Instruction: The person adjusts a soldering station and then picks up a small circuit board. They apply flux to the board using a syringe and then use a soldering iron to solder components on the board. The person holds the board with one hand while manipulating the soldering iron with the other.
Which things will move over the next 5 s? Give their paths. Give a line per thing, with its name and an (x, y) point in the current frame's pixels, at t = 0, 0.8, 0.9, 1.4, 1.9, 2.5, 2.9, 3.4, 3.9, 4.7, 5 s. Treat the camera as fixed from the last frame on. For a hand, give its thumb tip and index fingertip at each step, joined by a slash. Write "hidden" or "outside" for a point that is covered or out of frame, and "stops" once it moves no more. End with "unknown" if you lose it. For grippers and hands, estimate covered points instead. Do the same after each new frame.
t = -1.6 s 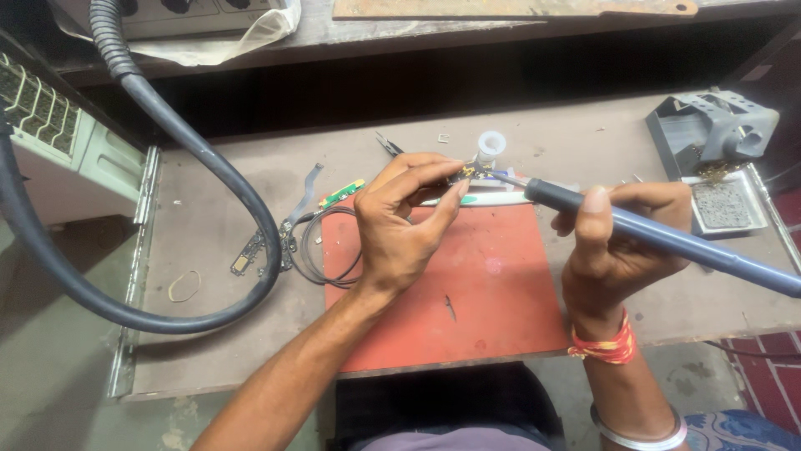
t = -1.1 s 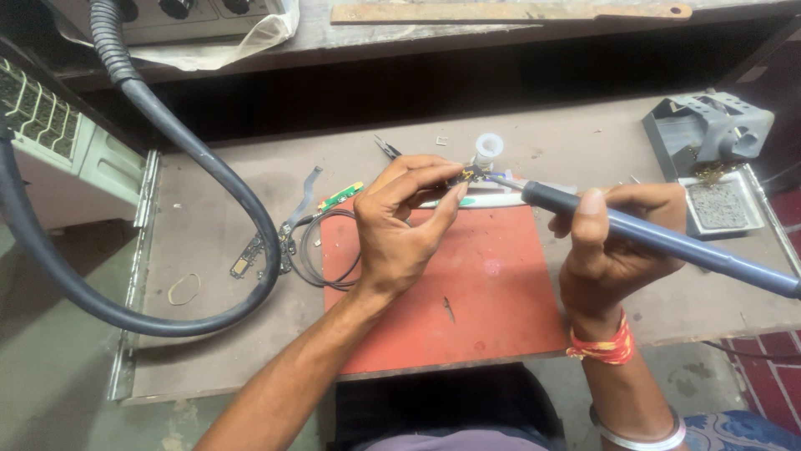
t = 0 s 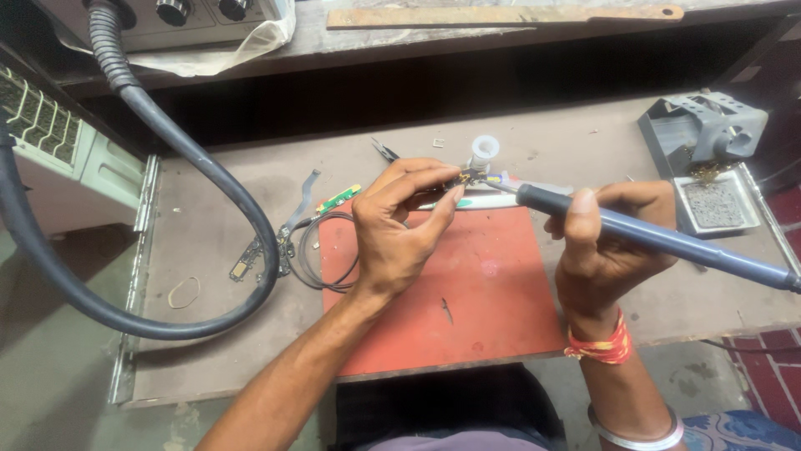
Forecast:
blue soldering iron: (643, 233) (642, 230) (642, 229) (637, 233) (633, 233) (628, 238) stops
right hand: (589, 192)/(600, 201) (587, 190)/(598, 202) (587, 190)/(599, 201) (583, 193)/(595, 204) (576, 196)/(590, 206) (571, 197)/(586, 207) stops

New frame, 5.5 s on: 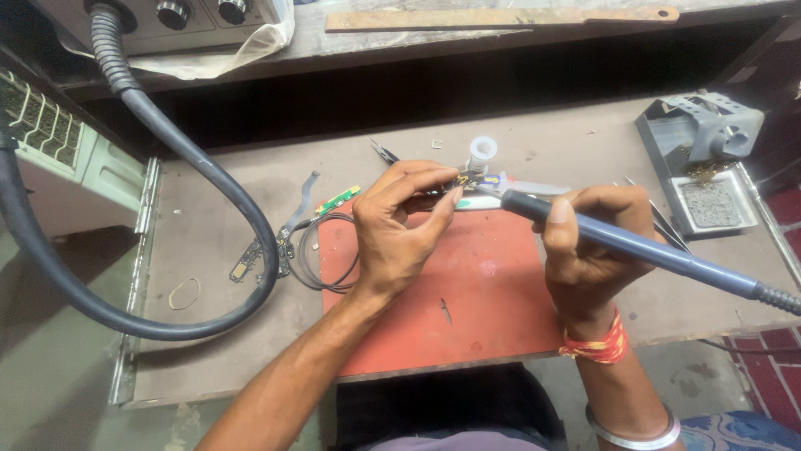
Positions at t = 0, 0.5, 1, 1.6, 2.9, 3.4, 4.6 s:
right hand: (564, 199)/(577, 208) (566, 199)/(581, 210) (576, 199)/(591, 206) (579, 197)/(594, 201) (580, 196)/(597, 201) (585, 196)/(598, 204) (579, 201)/(598, 204)

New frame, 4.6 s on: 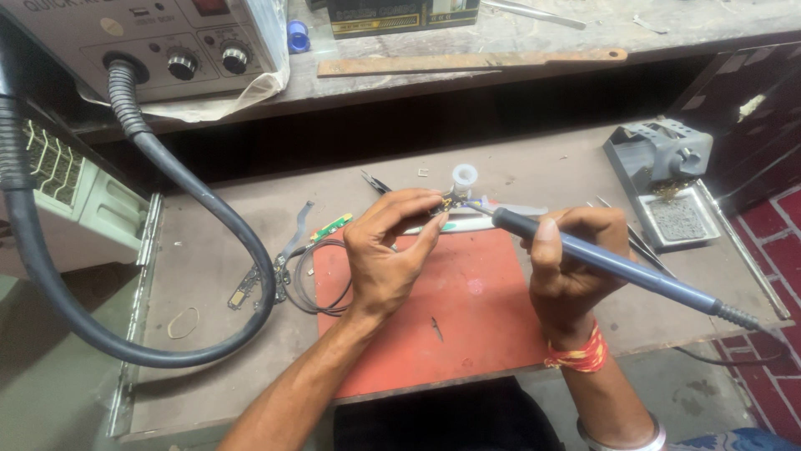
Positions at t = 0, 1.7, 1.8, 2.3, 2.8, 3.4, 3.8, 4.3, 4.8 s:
right hand: (547, 221)/(565, 224) (547, 221)/(564, 223) (546, 220)/(563, 223) (537, 223)/(553, 224) (539, 226)/(556, 226) (540, 232)/(559, 228) stops

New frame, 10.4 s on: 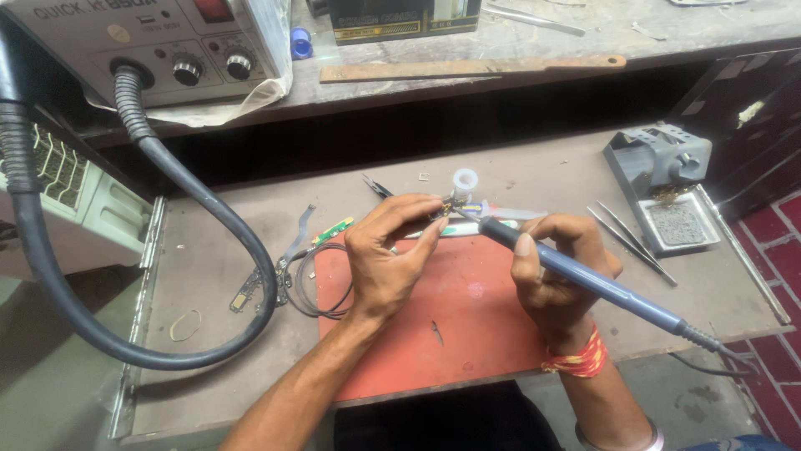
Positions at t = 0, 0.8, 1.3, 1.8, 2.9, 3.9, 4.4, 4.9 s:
right hand: (527, 237)/(540, 228) (537, 232)/(548, 228) (538, 233)/(550, 228) (538, 231)/(551, 227) (537, 232)/(551, 230) (534, 229)/(546, 228) (534, 227)/(545, 228) (542, 228)/(553, 229)

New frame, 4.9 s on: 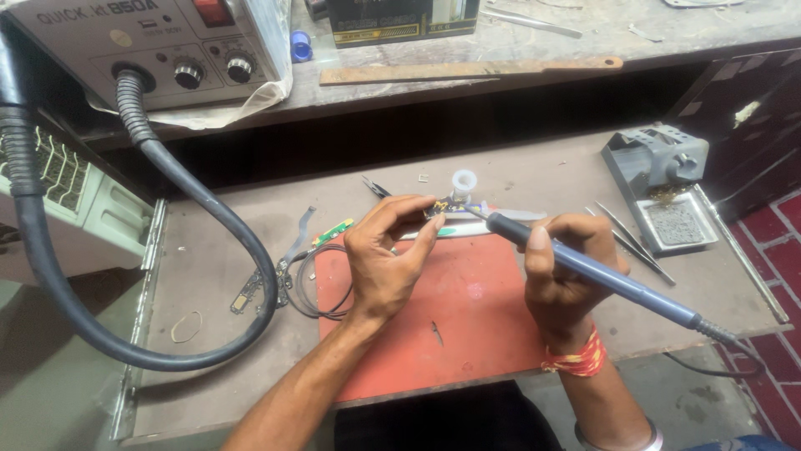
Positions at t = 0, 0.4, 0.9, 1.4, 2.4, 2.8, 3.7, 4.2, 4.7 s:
blue soldering iron: (584, 266) (582, 268) (588, 268) (590, 275) (588, 273) (589, 271) (555, 263) (548, 247) (552, 234)
small circuit board with gold contacts: (442, 207) (441, 206) (442, 208) (444, 211) (444, 208) (442, 211) (374, 253) (380, 276) (380, 276)
left hand: (438, 220)/(434, 198) (437, 219)/(433, 198) (439, 221)/(436, 200) (440, 223)/(437, 203) (439, 221)/(435, 209) (440, 222)/(436, 217) (392, 237)/(380, 237) (352, 253)/(336, 252) (337, 265)/(328, 259)
right hand: (540, 228)/(551, 229) (539, 231)/(550, 231) (546, 229)/(558, 230) (548, 235)/(559, 234) (545, 232)/(558, 233) (545, 227)/(561, 231) (502, 223)/(531, 218) (489, 224)/(503, 216) (524, 215)/(513, 207)

